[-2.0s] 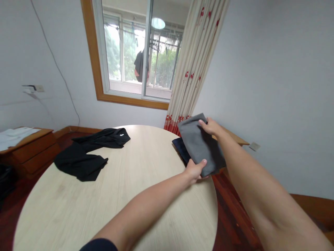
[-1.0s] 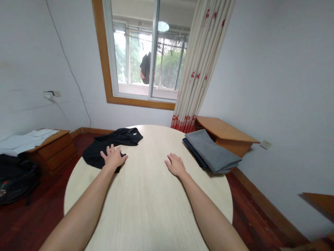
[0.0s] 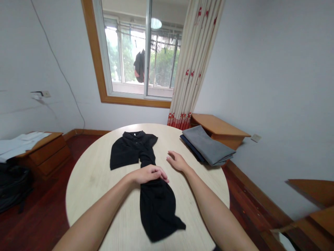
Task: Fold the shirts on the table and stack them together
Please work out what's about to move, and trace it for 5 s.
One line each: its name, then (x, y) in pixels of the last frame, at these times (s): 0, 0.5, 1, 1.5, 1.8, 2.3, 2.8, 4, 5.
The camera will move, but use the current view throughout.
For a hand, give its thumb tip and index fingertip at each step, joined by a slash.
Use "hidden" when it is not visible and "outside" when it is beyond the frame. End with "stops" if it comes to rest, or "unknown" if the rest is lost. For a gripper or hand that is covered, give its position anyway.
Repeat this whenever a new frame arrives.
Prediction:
black polo shirt: (149, 174) (154, 178) (151, 182) (152, 185) (152, 185) (154, 186) (155, 185) (157, 166) (151, 175)
left hand: (164, 173)/(165, 179) (141, 163)/(140, 155) (120, 155)/(122, 151) (138, 153)/(139, 151) (145, 166)/(142, 157) (148, 172)/(146, 158) (138, 156)/(127, 152) (136, 138)/(132, 136) (102, 184)/(104, 184)
right hand: (167, 158)/(166, 152) (162, 161)/(159, 153) (171, 163)/(167, 163) (164, 160)/(163, 158) (161, 166)/(162, 164) (175, 154)/(173, 151) (165, 156)/(170, 151) (163, 139)/(165, 136) (181, 184)/(179, 171)

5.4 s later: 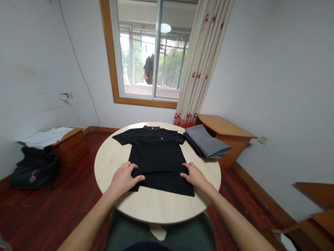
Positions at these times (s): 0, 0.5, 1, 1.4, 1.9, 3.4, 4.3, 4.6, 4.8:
black polo shirt: (157, 158) (157, 160) (157, 173) (156, 173) (156, 174) (151, 169) (149, 170) (153, 168) (152, 169)
left hand: (143, 175)/(137, 170) (123, 166)/(123, 168) (120, 184)/(118, 186) (154, 167)/(151, 159) (134, 161)/(130, 154) (129, 140)/(126, 139) (126, 142)/(123, 141) (139, 141)/(138, 138) (138, 141)/(135, 138)
right hand: (182, 173)/(182, 164) (190, 177)/(184, 169) (197, 181)/(192, 171) (154, 166)/(154, 158) (180, 161)/(183, 155) (167, 144)/(170, 141) (169, 143)/(172, 139) (182, 146)/(182, 142) (179, 146)/(184, 146)

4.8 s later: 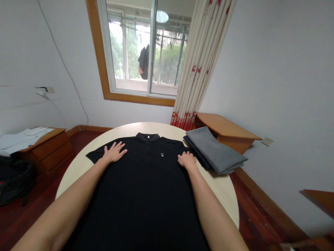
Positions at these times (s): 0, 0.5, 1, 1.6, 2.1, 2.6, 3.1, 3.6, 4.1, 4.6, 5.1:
black polo shirt: (145, 185) (143, 182) (146, 174) (140, 182) (140, 181) (140, 181) (141, 179) (143, 176) (147, 176) stops
left hand: (126, 149)/(124, 144) (138, 146)/(135, 141) (137, 140)/(133, 135) (102, 146)/(94, 147) (101, 141)/(99, 140) (124, 141)/(125, 140) (130, 140)/(127, 136) (130, 138)/(124, 133) (138, 152)/(134, 145) unknown
right hand: (179, 155)/(185, 153) (161, 146)/(166, 142) (161, 140)/(166, 137) (158, 157)/(159, 152) stops

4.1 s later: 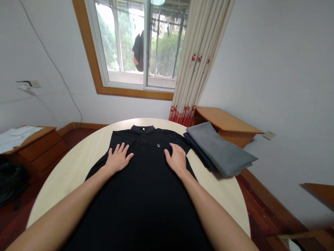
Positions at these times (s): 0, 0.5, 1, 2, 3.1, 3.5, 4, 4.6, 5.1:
black polo shirt: (144, 180) (146, 181) (144, 180) (140, 179) (148, 175) (149, 174) (148, 175) (161, 176) (164, 179)
right hand: (167, 150)/(170, 144) (179, 150)/(183, 148) (174, 146)/(176, 137) (156, 147)/(161, 141) (153, 157)/(155, 150) (188, 172)/(189, 163) (158, 172)/(159, 163) (159, 177)/(158, 171) (145, 188)/(142, 179)

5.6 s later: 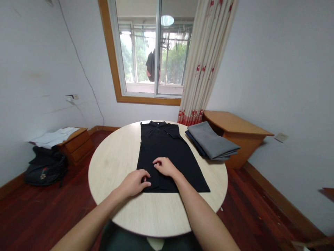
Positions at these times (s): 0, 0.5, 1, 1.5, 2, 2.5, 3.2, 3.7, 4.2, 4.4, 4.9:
left hand: (150, 183)/(151, 179) (144, 131)/(141, 136) (145, 127)/(141, 128) (155, 126)/(153, 127) (155, 127)/(153, 125) (150, 129)/(149, 127) (152, 136)/(152, 133) (155, 141)/(154, 136) (158, 184)/(162, 169) (159, 197)/(163, 177) (155, 191)/(151, 193)
right hand: (155, 166)/(152, 165) (154, 164)/(152, 165) (154, 166)/(150, 166) (154, 167)/(150, 167) (156, 171)/(152, 170) (153, 168)/(151, 168) (152, 173)/(152, 173) (162, 154)/(162, 156) (164, 153)/(164, 155) stops

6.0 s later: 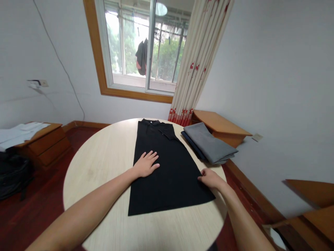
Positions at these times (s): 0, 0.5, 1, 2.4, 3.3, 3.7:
black polo shirt: (164, 165) (155, 164) (158, 163) (156, 159) (156, 159) (156, 165)
left hand: (159, 164)/(160, 157) (170, 182)/(175, 167) (166, 183)/(174, 181) unknown
right hand: (200, 178)/(201, 177) (175, 176)/(176, 176) (174, 136)/(174, 137) (154, 131)/(157, 127) (160, 123)/(160, 122) (157, 142)/(159, 135)

